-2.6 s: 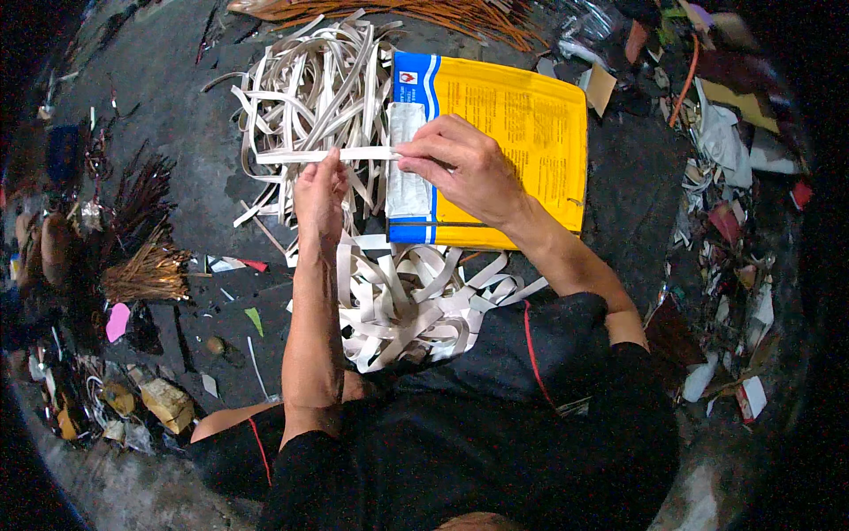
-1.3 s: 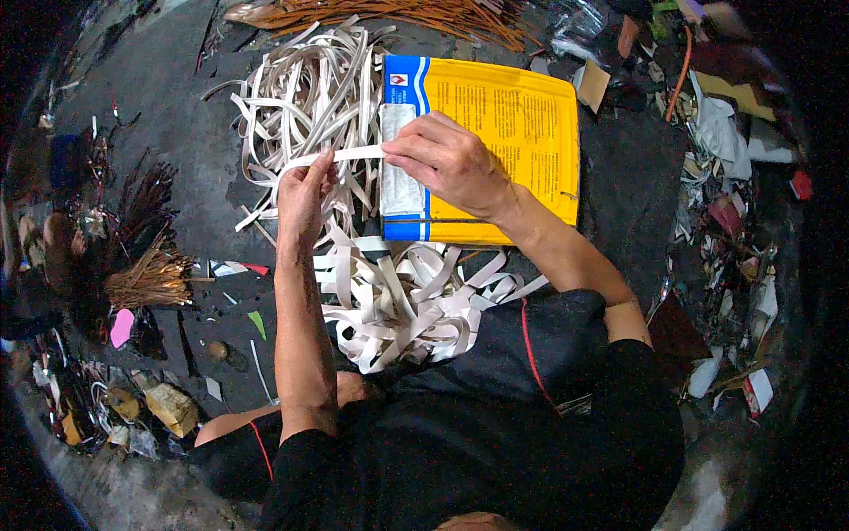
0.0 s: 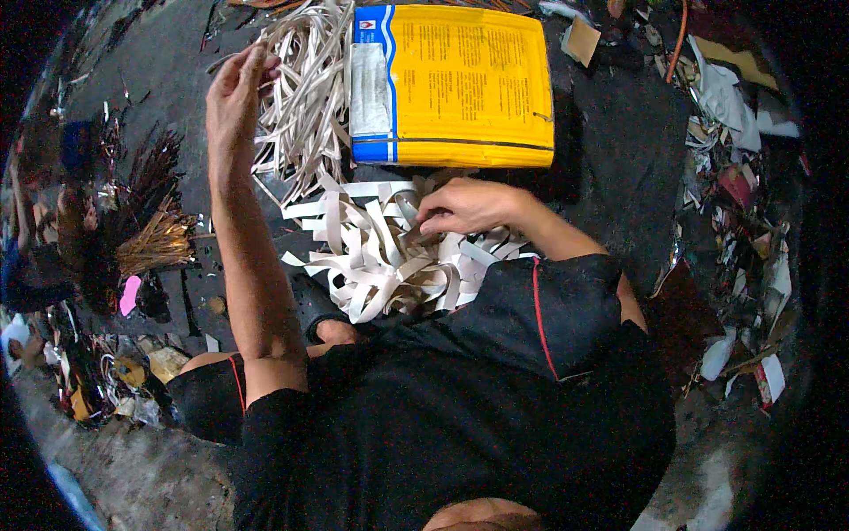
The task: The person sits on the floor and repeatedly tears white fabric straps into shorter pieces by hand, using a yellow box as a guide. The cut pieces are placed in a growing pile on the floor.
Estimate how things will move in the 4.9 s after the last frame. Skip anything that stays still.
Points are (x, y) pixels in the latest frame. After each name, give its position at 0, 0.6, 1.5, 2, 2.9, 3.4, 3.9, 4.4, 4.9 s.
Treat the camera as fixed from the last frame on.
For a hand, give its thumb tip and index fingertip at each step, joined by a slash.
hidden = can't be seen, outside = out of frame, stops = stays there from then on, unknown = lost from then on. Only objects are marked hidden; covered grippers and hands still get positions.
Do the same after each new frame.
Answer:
white fabric strap: hidden hidden (335, 198) (472, 117) (505, 106) (497, 103) (488, 104) stops
left hand: (257, 50)/(264, 46) (374, 103)/(383, 107) (236, 167)/(242, 136) (312, 106)/(316, 106) (348, 87)/(345, 93) (350, 89)/(352, 96) (346, 92)/(353, 93) (346, 91)/(351, 97) (338, 95)/(342, 98)
right hand: (429, 231)/(426, 222) (408, 225)/(400, 214) (418, 263)/(412, 273) (608, 152)/(606, 160) (370, 86)/(368, 78) (385, 95)/(375, 87) (370, 96)/(371, 84) (375, 99)/(370, 88) (376, 100)/(369, 86)

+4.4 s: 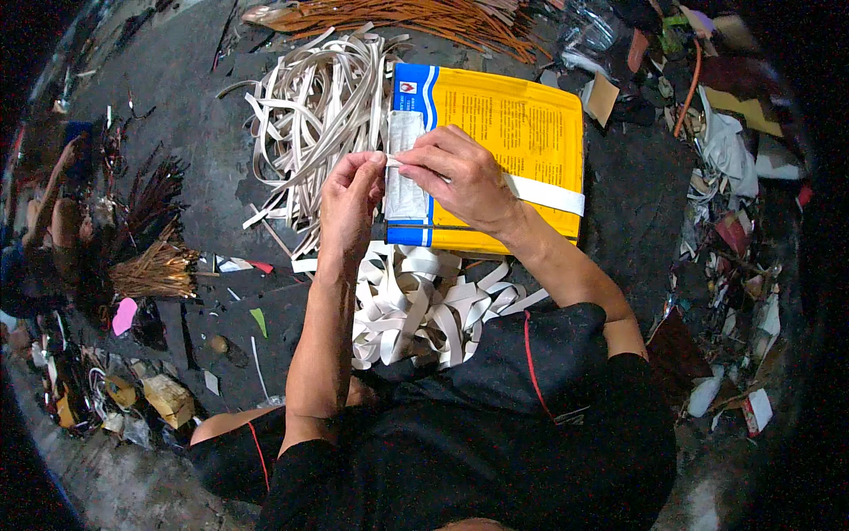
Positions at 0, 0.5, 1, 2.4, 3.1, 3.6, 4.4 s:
white fabric strap: (525, 189) (524, 185) (525, 187) (521, 190) (379, 161) (375, 162) (331, 165)
left hand: (379, 157)/(382, 162) (368, 158)/(371, 160) (355, 158)/(358, 160) (340, 163)/(350, 168) (338, 155)/(350, 163) (353, 160)/(360, 166) (358, 162)/(362, 171)

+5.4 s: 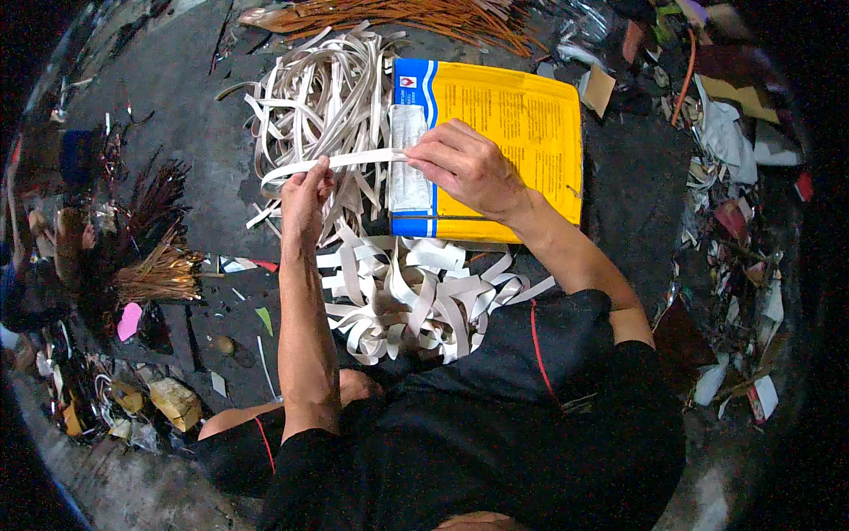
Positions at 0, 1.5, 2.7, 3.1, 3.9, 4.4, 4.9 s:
white fabric strap: hidden hidden (490, 305) (609, 305) (591, 254) (515, 181) (542, 182)
left hand: (324, 162)/(327, 171) (475, 285)/(457, 268) (507, 280)/(492, 269) (480, 336)/(489, 311) (502, 263)/(510, 245) (398, 178)/(400, 184) (384, 149)/(379, 151)
right hand: (418, 166)/(413, 155) (474, 302)/(467, 288) (497, 306)/(493, 293) (707, 325)/(690, 297) (627, 267)/(644, 243) (632, 198)/(634, 203) (413, 160)/(406, 139)

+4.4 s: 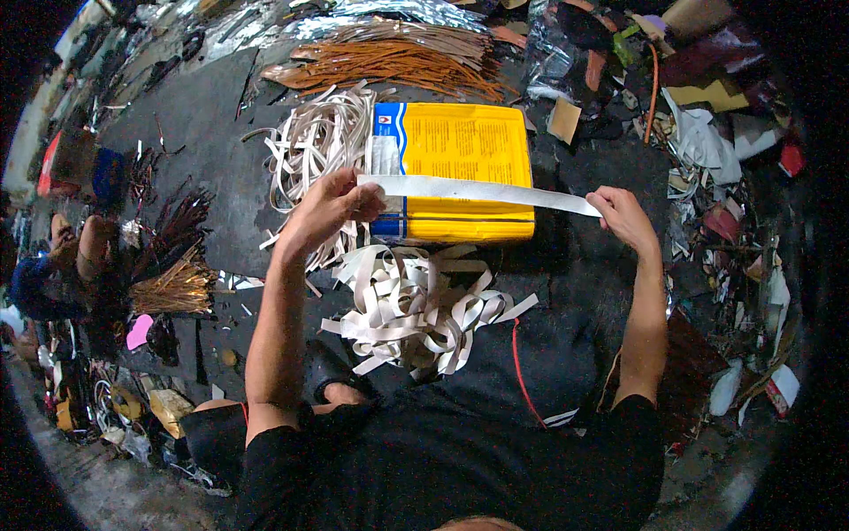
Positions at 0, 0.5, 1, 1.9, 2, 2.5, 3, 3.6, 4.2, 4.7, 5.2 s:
white fabric strap: (475, 191) (497, 188) (491, 190) (483, 190) (483, 191) (485, 191) (477, 183) (487, 194) (375, 181) (360, 182) (341, 179)
left hand: (377, 187)/(380, 195) (371, 172)/(368, 176) (371, 175)/(373, 180) (367, 177)/(372, 185) (367, 178)/(372, 185) (355, 183)/(360, 188) (338, 185)/(357, 180) (349, 190)/(351, 195) (365, 180)/(372, 191) (335, 183)/(343, 192) (363, 178)/(367, 188)
right hand: (591, 199)/(597, 205) (390, 176)/(386, 162) (399, 178)/(391, 168) (390, 186)/(386, 175) stops

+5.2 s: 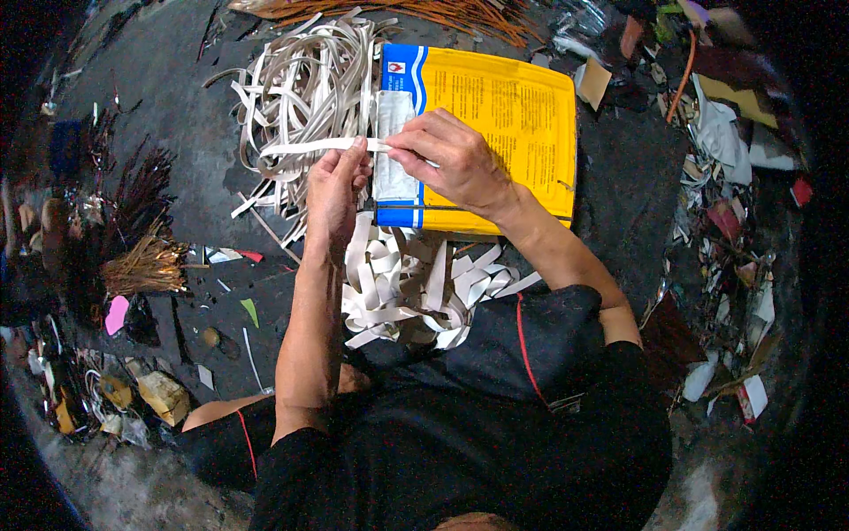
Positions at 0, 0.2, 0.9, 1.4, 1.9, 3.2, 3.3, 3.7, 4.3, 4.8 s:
white fabric strap: (332, 143) (316, 144) (289, 149) (294, 144) (292, 145) (308, 124) (292, 80) hidden hidden hidden
white fabric strap: hidden hidden hidden hidden hidden hidden hidden hidden (498, 275) (503, 190)
left hand: (360, 140)/(364, 152) (351, 143)/(355, 152) (331, 143)/(337, 152) (341, 133)/(358, 141) (354, 141)/(361, 153) (302, 113)/(304, 111) (275, 65)/(280, 59) (292, 94)/(300, 82) (457, 220)/(444, 228) (373, 172)/(374, 182)
right hand: (402, 157)/(399, 144) (399, 156)/(395, 144) (402, 154)/(398, 144) (394, 154)/(394, 143) (400, 156)/(401, 145) (392, 190)/(392, 140) (400, 183)/(401, 136) (407, 269)/(393, 263) (502, 227)/(484, 205) (593, 209)/(591, 205)

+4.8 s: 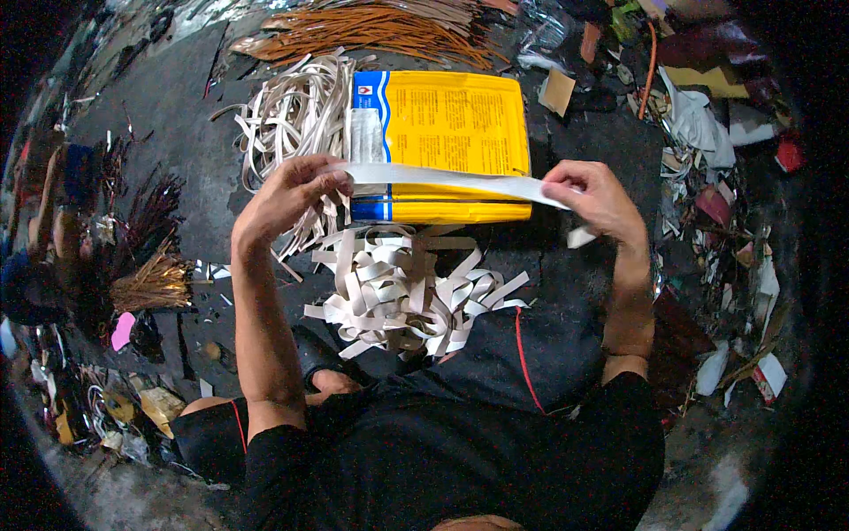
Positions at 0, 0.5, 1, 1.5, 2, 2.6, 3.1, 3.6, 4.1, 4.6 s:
white fabric strap: (458, 181) (405, 152) (484, 165) (468, 164) (471, 165) (476, 169) (466, 166) (475, 172) (473, 169) (351, 157)
left hand: (345, 174)/(348, 184) (351, 151)/(346, 156) (349, 152)/(351, 156) (343, 153)/(350, 157) (346, 150)/(353, 160) (336, 157)/(343, 165) (314, 151)/(338, 156) (335, 156)/(340, 164) (303, 157)/(318, 158) (328, 159)/(333, 169)
right hand: (548, 190)/(548, 188) (412, 146)/(410, 132) (380, 154)/(368, 146) (365, 163)/(368, 152) (369, 163)/(365, 149) (371, 162)/(365, 151) (365, 162)/(361, 150) (371, 164)/(366, 152) stops

